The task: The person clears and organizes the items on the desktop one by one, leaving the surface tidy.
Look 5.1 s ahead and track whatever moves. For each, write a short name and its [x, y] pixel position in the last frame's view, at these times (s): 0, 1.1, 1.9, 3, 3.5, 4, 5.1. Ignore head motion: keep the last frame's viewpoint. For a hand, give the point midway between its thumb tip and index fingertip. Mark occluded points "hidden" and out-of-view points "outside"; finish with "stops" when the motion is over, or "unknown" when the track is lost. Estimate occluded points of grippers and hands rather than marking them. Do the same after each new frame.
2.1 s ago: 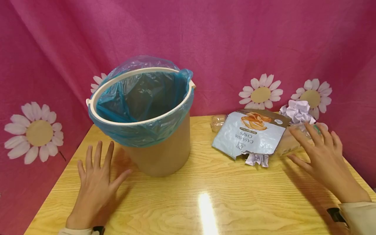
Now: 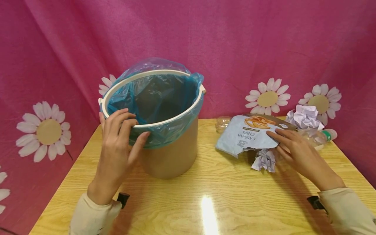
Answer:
cassava chips bag: [255, 134] [258, 134] [266, 113] [274, 107] [275, 98] [273, 77] hidden
right hand: [270, 139] [285, 127] [296, 111] [311, 100] [312, 89] [314, 70] unknown

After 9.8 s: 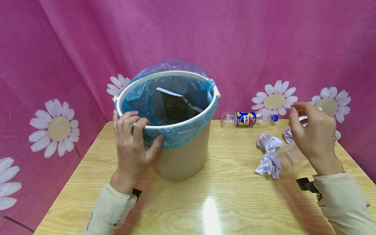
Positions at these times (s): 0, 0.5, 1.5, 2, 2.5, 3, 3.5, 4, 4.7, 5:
clear bottle with green neck label and white cap: [297, 155] [297, 155] [297, 155] [304, 150] [303, 148] [305, 145] [311, 139] [314, 135] [318, 128] [318, 124]
right hand: [291, 108] [304, 113] [327, 125] [329, 129] [323, 135] [323, 131] [322, 123] [327, 118] [326, 110] [325, 106]

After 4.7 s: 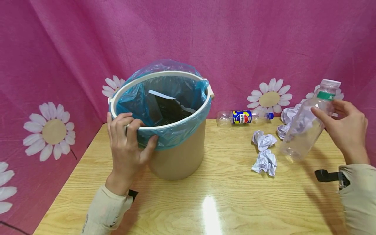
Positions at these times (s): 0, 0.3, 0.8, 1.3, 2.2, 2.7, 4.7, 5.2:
clear bottle with green neck label and white cap: [308, 125] [307, 121] [305, 121] [304, 118] [296, 120] [294, 114] hidden hidden
right hand: [319, 107] [318, 103] [313, 103] [312, 100] [301, 101] [304, 97] unknown

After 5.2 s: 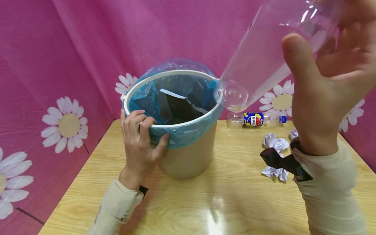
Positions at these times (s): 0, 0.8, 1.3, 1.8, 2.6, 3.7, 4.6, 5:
clear bottle with green neck label and white cap: hidden [201, 70] [190, 95] [198, 114] stops
Pepsi bottle with blue cap: [254, 119] [254, 119] [254, 119] [254, 119] [254, 119] [254, 119] [253, 121] [262, 122]

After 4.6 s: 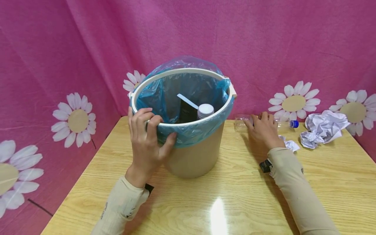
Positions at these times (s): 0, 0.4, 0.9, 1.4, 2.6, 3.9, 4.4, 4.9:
Pepsi bottle with blue cap: [263, 123] [273, 124] [266, 125] hidden [236, 117] [243, 123] [256, 126] [275, 135]
right hand: [247, 116] [254, 120] [249, 122] unknown

